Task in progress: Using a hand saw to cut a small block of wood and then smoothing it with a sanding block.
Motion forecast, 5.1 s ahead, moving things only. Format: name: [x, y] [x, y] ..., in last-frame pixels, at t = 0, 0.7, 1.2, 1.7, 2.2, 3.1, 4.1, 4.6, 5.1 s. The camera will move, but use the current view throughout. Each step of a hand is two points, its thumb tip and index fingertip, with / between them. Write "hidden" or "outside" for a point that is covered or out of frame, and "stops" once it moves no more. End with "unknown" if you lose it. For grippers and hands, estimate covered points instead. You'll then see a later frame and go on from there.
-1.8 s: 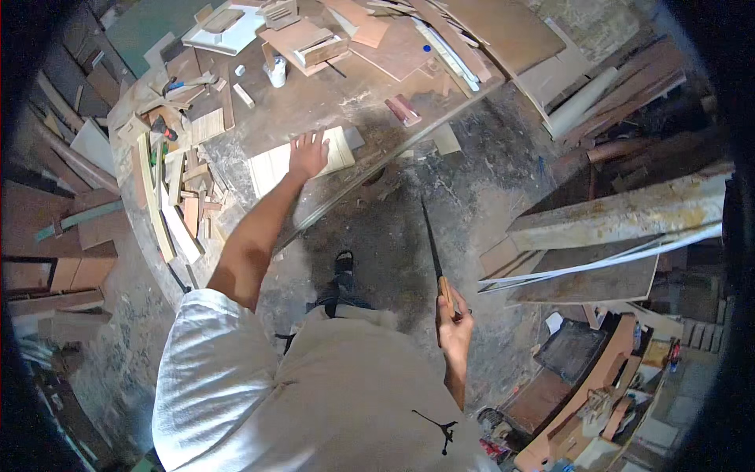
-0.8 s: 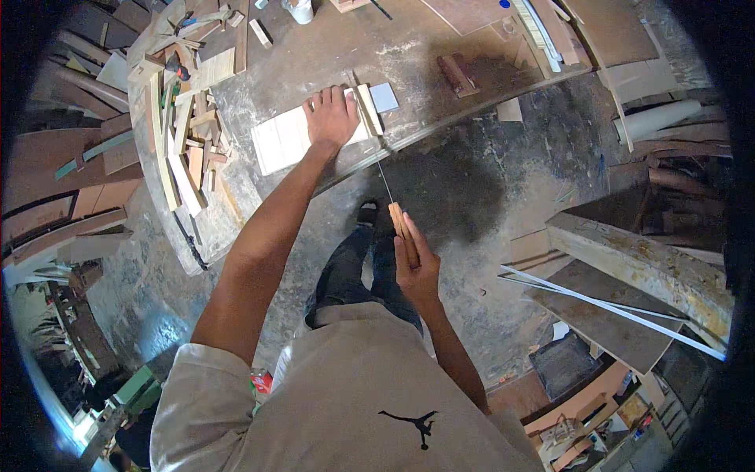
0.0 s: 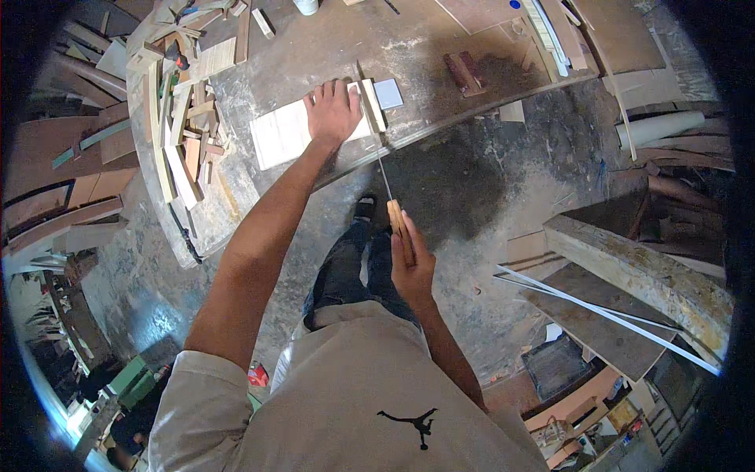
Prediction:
hand saw with wooden handle: [385, 177] [382, 181] [386, 168] [376, 148] [378, 146] [376, 138] [369, 120] [371, 125] [374, 130]
right hand: [394, 240]/[403, 214] [393, 246]/[402, 218] [397, 234]/[409, 204] [386, 209]/[396, 180] [384, 203]/[397, 176] [380, 194]/[394, 166] [374, 175]/[383, 152] [382, 180]/[390, 153] [379, 184]/[393, 156]

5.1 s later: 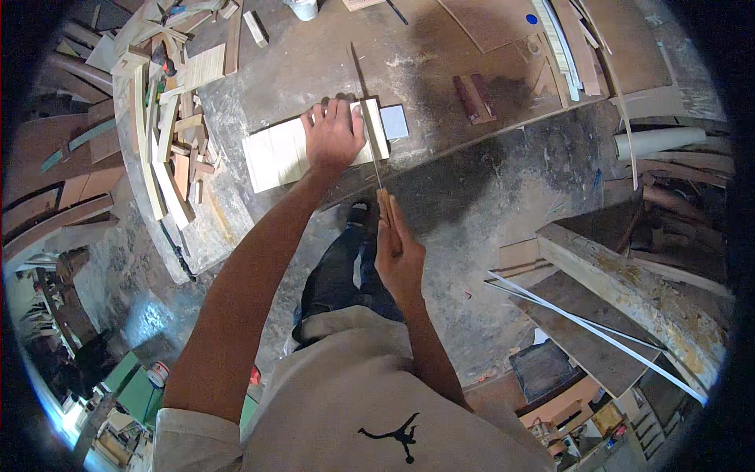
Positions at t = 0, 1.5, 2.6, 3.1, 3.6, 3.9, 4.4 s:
hand saw with wooden handle: [376, 163] [370, 129] [462, 196] [469, 211] [469, 235] [422, 205] [393, 177]
pale wooden board: [315, 145] [313, 140] [320, 129] [332, 117] [336, 121] [340, 123] [333, 125]
left hand: [356, 114]/[345, 107] [354, 106]/[346, 101] [350, 162]/[342, 90] [358, 78]/[363, 96] [375, 155]/[369, 85] [387, 127]/[377, 83] [375, 96]/[367, 87]
right hand: [380, 222]/[396, 193] [379, 194]/[387, 169] [450, 260]/[468, 236] [446, 277]/[464, 256] [439, 289]/[456, 273] [410, 260]/[429, 239] [386, 236]/[401, 213]

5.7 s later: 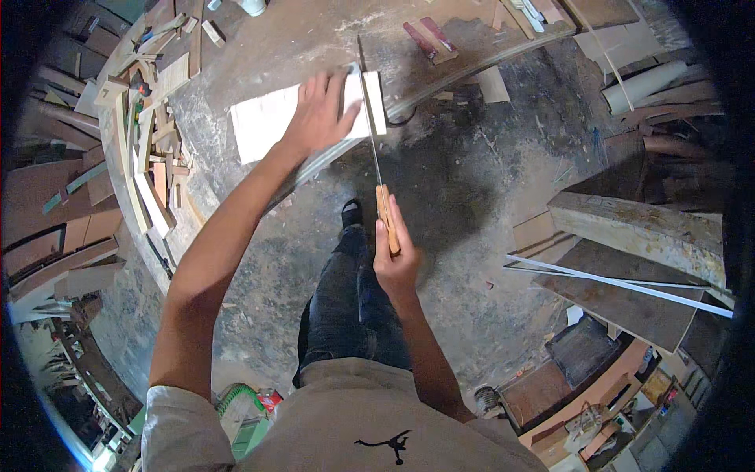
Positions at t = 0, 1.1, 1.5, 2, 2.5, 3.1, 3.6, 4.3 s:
hand saw with wooden handle: [375, 156] [390, 146] [391, 158] [396, 177] [389, 146] [397, 160] [392, 149] [391, 156]
pale wooden board: [308, 117] [324, 121] [324, 113] stops
left hand: [354, 101]/[341, 70] [375, 144]/[363, 80] [368, 132]/[359, 75] [352, 129]/[361, 74] [354, 127]/[359, 73] [355, 126]/[358, 72] [361, 93]/[348, 67] [355, 77]/[346, 68]
right hand: [379, 227]/[392, 198] [399, 213]/[409, 185] [402, 224]/[409, 200] [410, 243]/[417, 217] [403, 218]/[410, 190] [412, 228]/[420, 199] [400, 216]/[411, 188] [404, 221]/[413, 193]

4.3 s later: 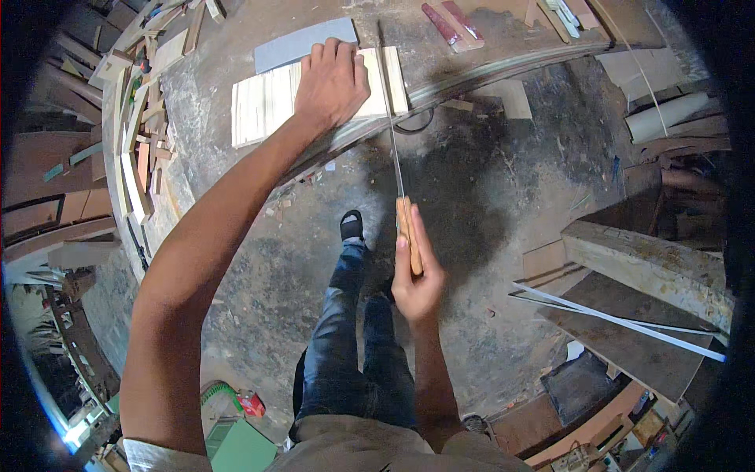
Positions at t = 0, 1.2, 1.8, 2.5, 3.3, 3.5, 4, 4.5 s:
hand saw with wooden handle: [395, 156] [400, 141] [400, 171] [395, 170] [395, 135] [397, 161] [405, 177] [409, 186]
left hand: [362, 60]/[354, 50] [363, 59]/[353, 50] [355, 54]/[346, 45] [363, 71]/[358, 58] [361, 68]/[357, 53] [360, 64]/[353, 53] [356, 61]/[345, 48] [373, 126]/[352, 51]
right hand: [403, 238]/[418, 204] [407, 228]/[419, 197] [408, 249]/[419, 220] [396, 261]/[410, 231] [395, 217]/[413, 183] [401, 251]/[416, 221] [414, 267]/[428, 234] [414, 274]/[428, 239]

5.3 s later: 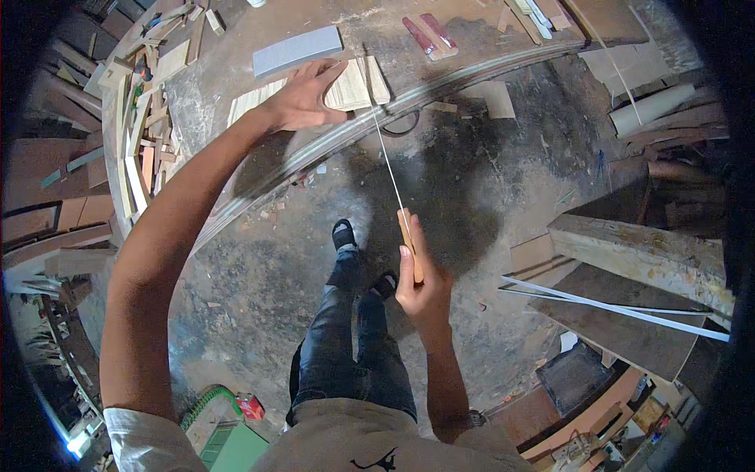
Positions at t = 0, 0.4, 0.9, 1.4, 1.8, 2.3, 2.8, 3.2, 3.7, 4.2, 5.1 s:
hand saw with wooden handle: [392, 175] [390, 170] [396, 180] [388, 149] [388, 155] [387, 177] [384, 155] [391, 161] [295, 253] [305, 314] [203, 336]
pale wooden board: [309, 94] [311, 88] [311, 96] [313, 101] [311, 97] [312, 96] [308, 93] [320, 98] [279, 146] [216, 230] [213, 199]
left hand: [341, 118]/[343, 61] [345, 101]/[348, 68] [355, 120]/[346, 64] [362, 128]/[346, 64] [358, 125]/[344, 62] [357, 121]/[345, 62] [359, 114]/[341, 57] [372, 120]/[358, 63] [308, 191]/[324, 130] [210, 273]/[246, 256] [221, 238]/[243, 230]
right hand: [404, 253]/[416, 217] [400, 256]/[414, 217] [411, 267]/[421, 228] [399, 224]/[410, 195] [404, 231]/[411, 202] [399, 248]/[407, 221] [395, 234]/[407, 204] [386, 235]/[404, 209] [277, 316]/[299, 299] [263, 375]/[294, 365] [179, 363]/[198, 359]

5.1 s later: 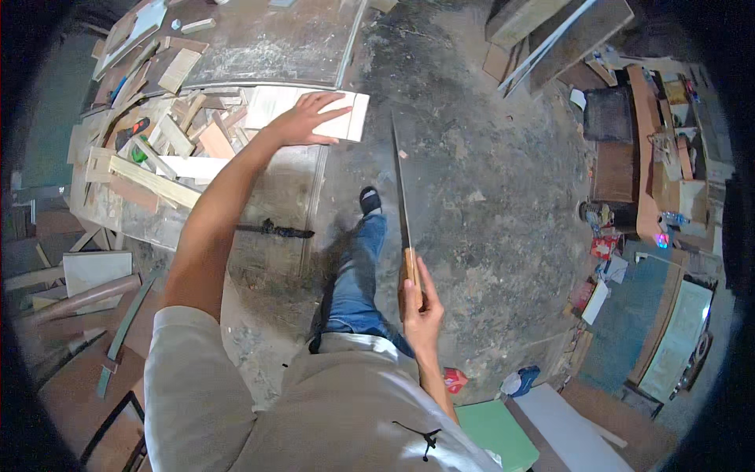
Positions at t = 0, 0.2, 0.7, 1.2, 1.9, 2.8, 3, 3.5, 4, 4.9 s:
hand saw with wooden handle: [403, 218] [403, 233] [356, 214] [333, 195] [345, 154] [336, 188] [332, 187] [334, 190] [336, 173] [339, 174]
left hand: [335, 143]/[352, 109] [333, 143]/[348, 108] [333, 142]/[347, 107] [333, 144]/[347, 109] [333, 144]/[347, 109] [332, 124]/[342, 106] [360, 118]/[372, 113] [364, 113]/[358, 121] [363, 110]/[357, 119] [362, 106]/[358, 117]
right hand: [406, 284]/[416, 263] [403, 298]/[416, 276] [351, 284]/[366, 258] [322, 250]/[340, 229] [333, 202]/[348, 185] [322, 240]/[339, 220] [319, 240]/[337, 221] [321, 244]/[338, 222] [325, 218]/[342, 198] [322, 216]/[344, 195]

